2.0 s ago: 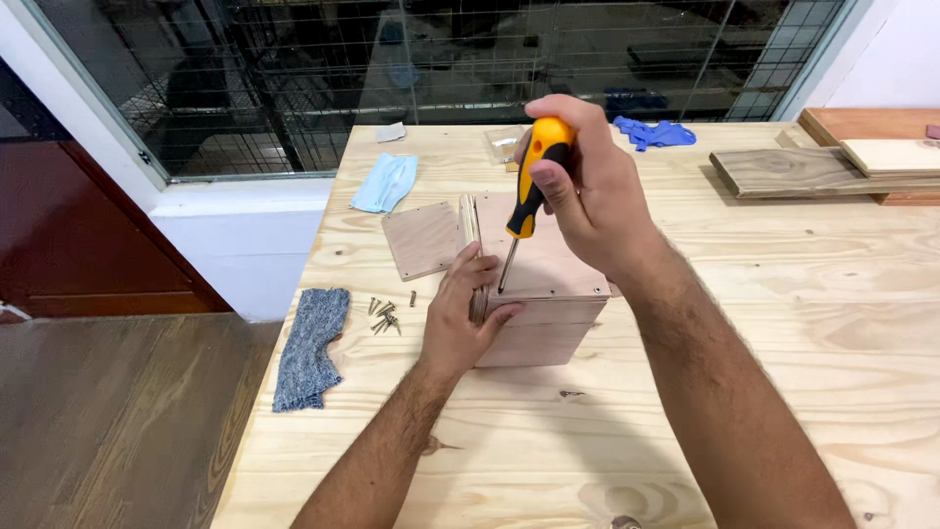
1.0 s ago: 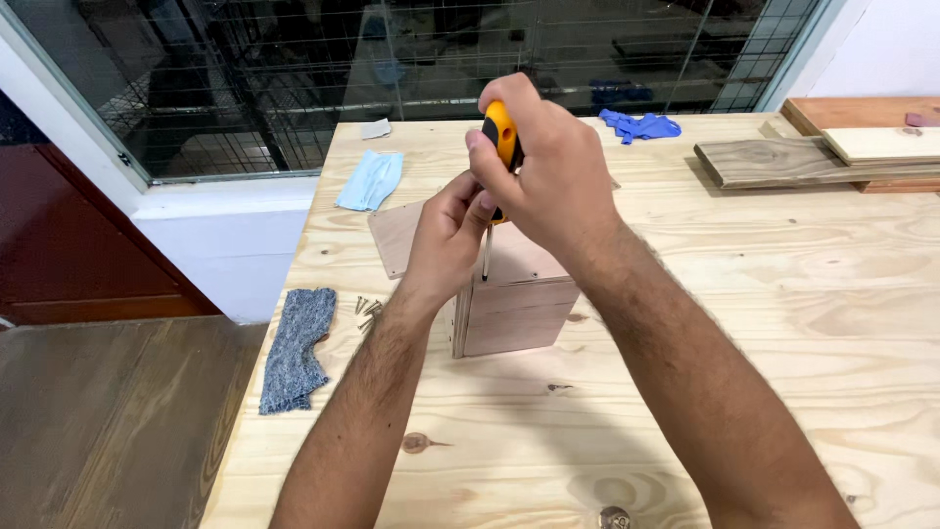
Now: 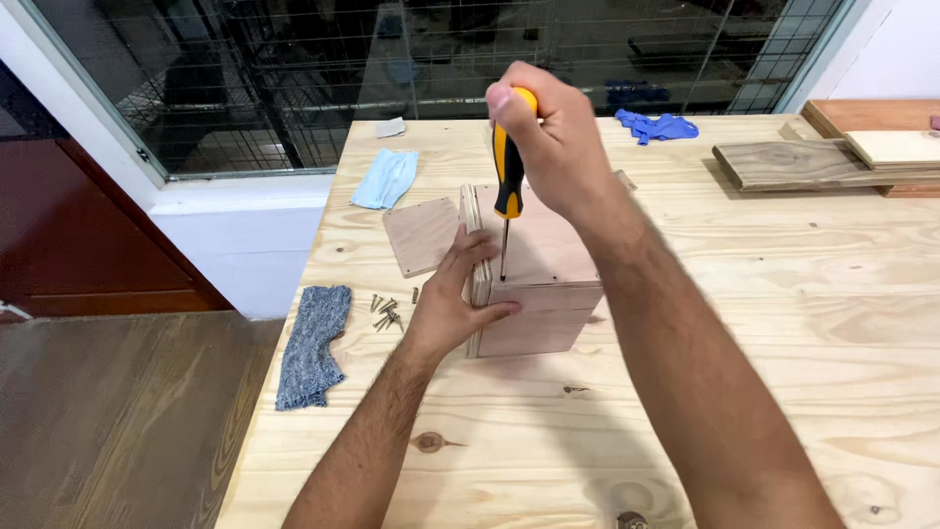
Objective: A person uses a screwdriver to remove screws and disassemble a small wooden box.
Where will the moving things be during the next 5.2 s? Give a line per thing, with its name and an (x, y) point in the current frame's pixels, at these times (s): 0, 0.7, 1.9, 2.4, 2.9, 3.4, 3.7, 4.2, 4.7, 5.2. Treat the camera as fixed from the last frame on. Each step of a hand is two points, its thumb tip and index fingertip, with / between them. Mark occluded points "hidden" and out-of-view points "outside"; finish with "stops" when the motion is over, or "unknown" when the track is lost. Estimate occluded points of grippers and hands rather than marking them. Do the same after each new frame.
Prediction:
right hand: (498, 90)/(497, 124) (485, 91)/(465, 109) (529, 70)/(508, 128) (520, 86)/(501, 115) (464, 134)/(528, 138) (474, 144)/(549, 124) (501, 140)/(542, 123) (476, 142)/(563, 133) (489, 177)/(506, 157) (506, 160)/(491, 127)

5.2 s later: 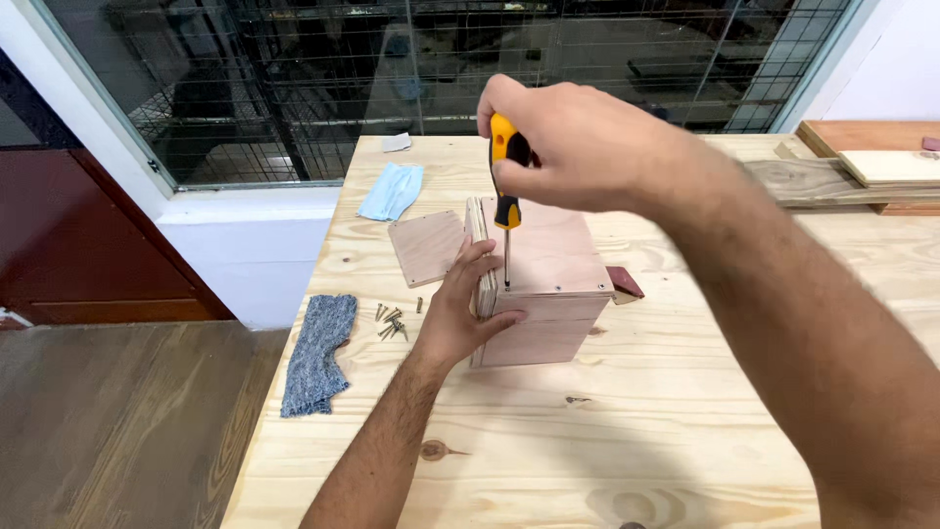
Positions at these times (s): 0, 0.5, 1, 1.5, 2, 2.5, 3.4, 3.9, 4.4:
yellow and black screwdriver: (507, 201) (520, 204) (513, 209) (506, 210) (511, 208) (511, 205) (528, 199) (522, 201) (533, 199)
right hand: (513, 173)/(499, 142) (459, 166)/(551, 148) (464, 166)/(539, 150) (470, 174)/(507, 158) (503, 167)/(495, 170) (518, 178)/(480, 160) (504, 150)/(520, 128) (527, 195)/(505, 145) (500, 148)/(526, 140)

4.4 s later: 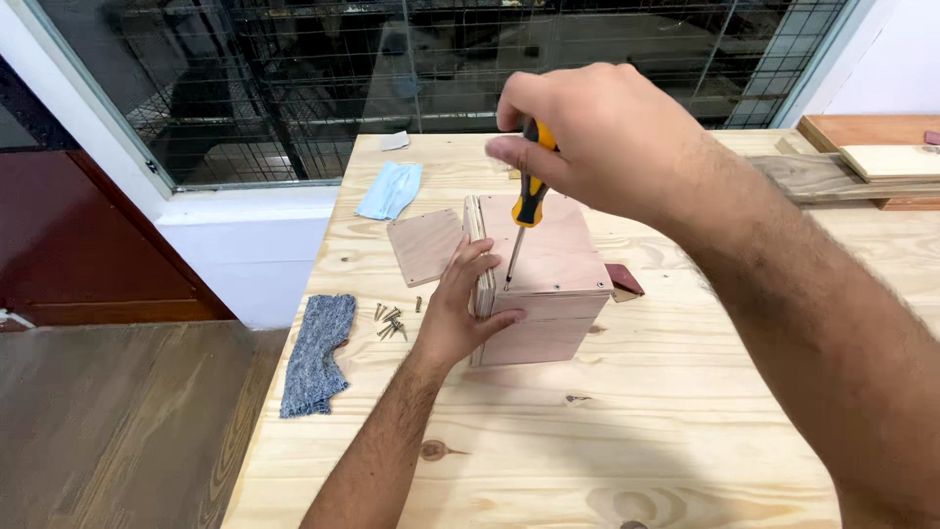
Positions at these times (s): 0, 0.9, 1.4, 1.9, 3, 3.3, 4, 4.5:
yellow and black screwdriver: (530, 198) (577, 174) (614, 202) (610, 207) (597, 203) (587, 204) (602, 202) (601, 202)
right hand: (496, 147)/(522, 138) (562, 131)/(574, 74) (614, 160)/(631, 144) (611, 170)/(620, 154) (587, 150)/(627, 147) (574, 153)/(613, 151) (603, 136)/(631, 156) (605, 132)/(628, 147)

